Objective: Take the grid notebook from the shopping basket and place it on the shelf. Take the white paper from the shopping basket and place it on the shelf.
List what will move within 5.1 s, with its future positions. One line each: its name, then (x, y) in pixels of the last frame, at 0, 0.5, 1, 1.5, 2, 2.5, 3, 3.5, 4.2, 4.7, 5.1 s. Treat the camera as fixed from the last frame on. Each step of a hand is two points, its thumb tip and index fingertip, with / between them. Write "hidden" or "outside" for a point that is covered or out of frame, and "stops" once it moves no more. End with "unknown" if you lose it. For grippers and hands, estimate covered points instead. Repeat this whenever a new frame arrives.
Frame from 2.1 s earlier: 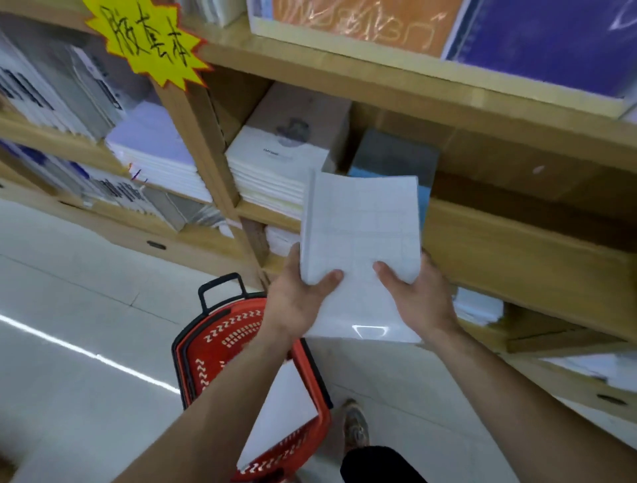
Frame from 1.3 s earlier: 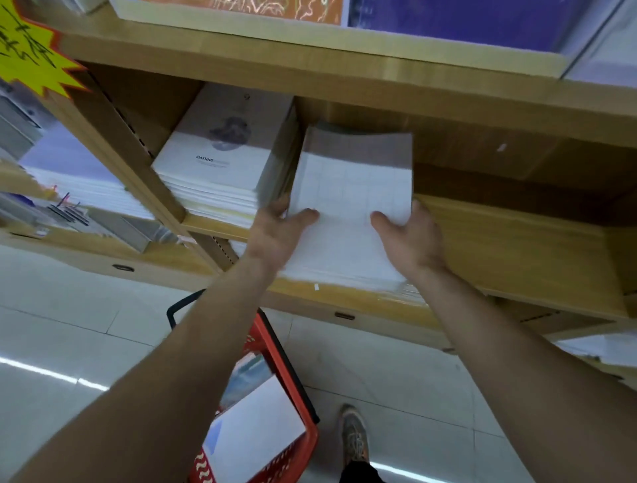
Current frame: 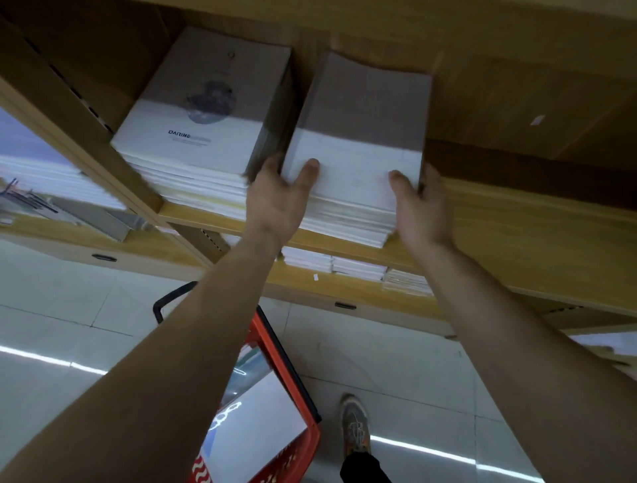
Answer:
white paper stack with blue triangle: (254, 428) (254, 428) (254, 428) (254, 428) (254, 428) (254, 428) (258, 426) (257, 423) (250, 411) (242, 403) (244, 402)
left hand: (317, 163)/(301, 160) (319, 172)/(303, 171) (295, 198)/(285, 183) (300, 203)/(282, 187) (272, 259)/(256, 233) (171, 397)/(170, 379) (232, 420)/(230, 397) (234, 413)/(234, 396) (233, 405)/(228, 384) (226, 395)/(219, 366) (227, 394)/(218, 366)
right hand: (393, 174)/(400, 165) (384, 178)/(393, 169) (352, 196)/(389, 155) (348, 214)/(392, 159) (345, 237)/(415, 182) (232, 406)/(274, 392) (248, 445)/(283, 451) (243, 443)/(273, 457) (239, 430)/(271, 438) (233, 413)/(264, 428) (235, 410)/(264, 428)

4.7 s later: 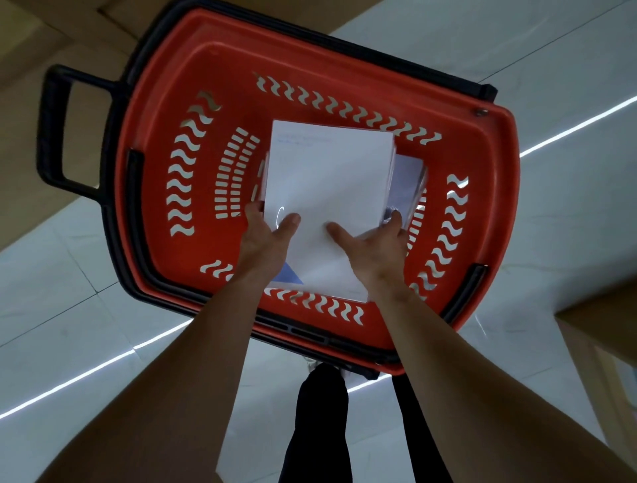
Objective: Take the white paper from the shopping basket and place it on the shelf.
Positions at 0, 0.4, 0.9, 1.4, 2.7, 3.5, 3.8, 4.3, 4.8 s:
left hand: (296, 209)/(251, 187) (296, 208)/(249, 190) (290, 206)/(242, 189) (300, 203)/(259, 176) unknown
right hand: (327, 221)/(383, 210) (326, 218)/(380, 213) (317, 202)/(369, 204) (322, 204)/(369, 193) unknown

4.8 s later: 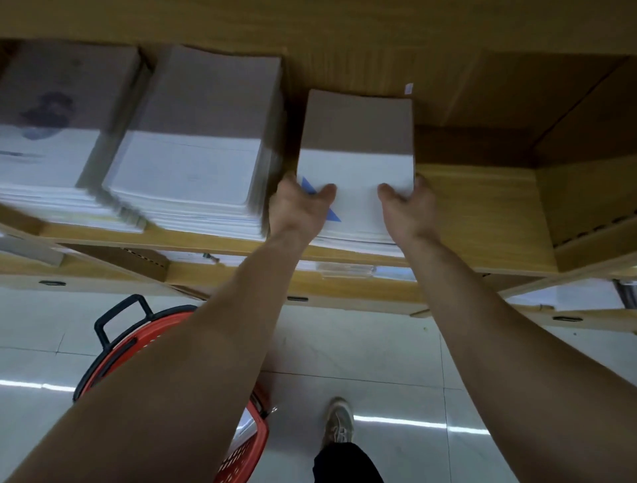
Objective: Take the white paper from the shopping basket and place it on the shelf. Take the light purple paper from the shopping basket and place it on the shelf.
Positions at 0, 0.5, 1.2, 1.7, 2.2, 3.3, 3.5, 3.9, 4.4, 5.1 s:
white paper stack with blue triangle: (356, 167) (356, 161) (356, 162) (356, 152) stops
light purple paper stack: (245, 428) (245, 428) (245, 428) (245, 428) (245, 428) (238, 406) (223, 391) (225, 394) (212, 407) (169, 382)
left hand: (332, 183)/(310, 186) (322, 201)/(306, 196) (323, 202)/(307, 191) (214, 380)/(205, 350) (128, 435)/(128, 415) (197, 410)/(194, 397) (188, 397)/(181, 385) (193, 402)/(188, 379) (170, 415)/(168, 384) outside
right hand: (383, 183)/(396, 178) (387, 206)/(397, 195) (385, 204)/(398, 191) (294, 368)/(333, 343) (187, 434)/(217, 411) (206, 429)/(243, 428) (196, 416)/(236, 409) (204, 410)/(238, 406) (189, 423)/(224, 414) (53, 460)/(138, 407)

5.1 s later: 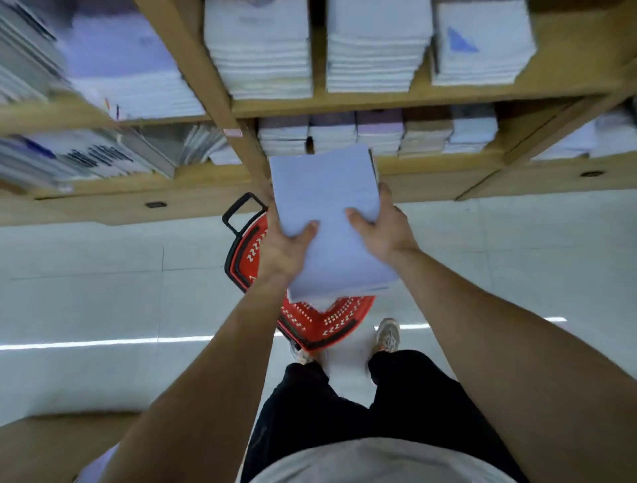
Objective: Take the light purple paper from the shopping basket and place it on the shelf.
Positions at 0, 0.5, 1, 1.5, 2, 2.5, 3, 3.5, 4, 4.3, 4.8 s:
light purple paper stack: (331, 221) (481, 124) (519, 64) (501, 28) (505, 29) outside outside outside outside outside outside
left hand: (315, 222)/(285, 200) (514, 96)/(446, 81) (542, 37)/(494, 28) (513, 8)/(471, 3) (510, 42)/(471, 39) (503, 1)/outside outside outside (484, 3)/outside (494, 6)/outside (467, 109)/(429, 95)
right hand: (348, 208)/(373, 189) (545, 87)/(560, 74) (574, 40)/(581, 24) (536, 21)/(547, 5) (545, 36)/(548, 33) outside outside (536, 15)/outside (539, 8)/outside (528, 12)/outside (528, 100)/(541, 68)

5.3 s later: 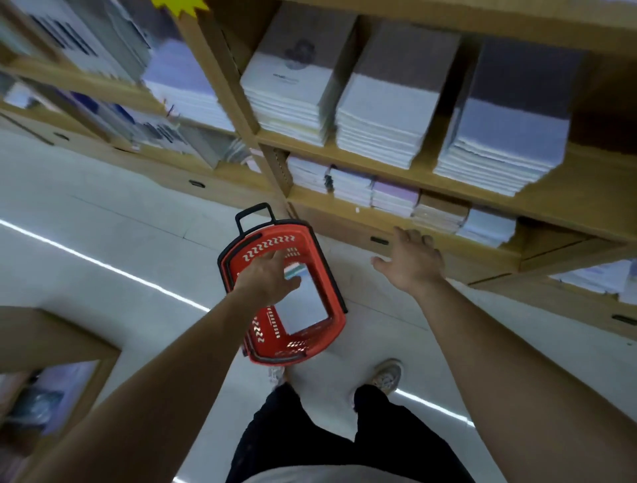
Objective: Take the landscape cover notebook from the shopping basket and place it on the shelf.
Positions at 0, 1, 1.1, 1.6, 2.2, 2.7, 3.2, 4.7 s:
landscape cover notebook stack: (300, 302) (300, 302) (300, 302) (296, 295) (291, 296) (288, 296) (288, 294) (242, 261)
left hand: (301, 279)/(286, 252) (284, 313)/(268, 299) (286, 313)/(268, 300) (288, 305)/(275, 304) (288, 299)/(271, 301) (282, 301)/(266, 303) (281, 296)/(267, 292) (229, 261)/(216, 250)
right hand: (371, 256)/(397, 229) (296, 298)/(301, 280) (297, 300)/(302, 280) (300, 299)/(311, 278) (297, 303)/(312, 282) (292, 302)/(310, 283) (288, 294)/(308, 281) (253, 253)/(279, 233)

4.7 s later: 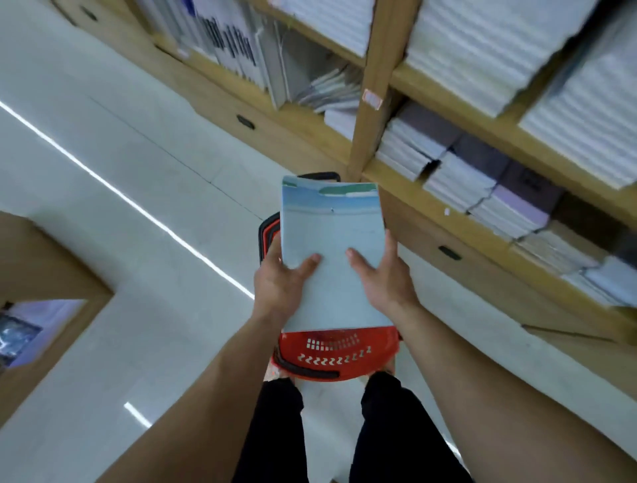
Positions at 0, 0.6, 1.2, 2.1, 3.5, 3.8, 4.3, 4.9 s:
landscape cover notebook stack: (333, 255) (515, 232) outside outside outside outside outside outside
left hand: (318, 252)/(297, 228) (487, 213)/(443, 175) outside outside outside outside outside outside
right hand: (351, 248)/(385, 226) (575, 230)/(616, 211) outside outside outside outside outside outside

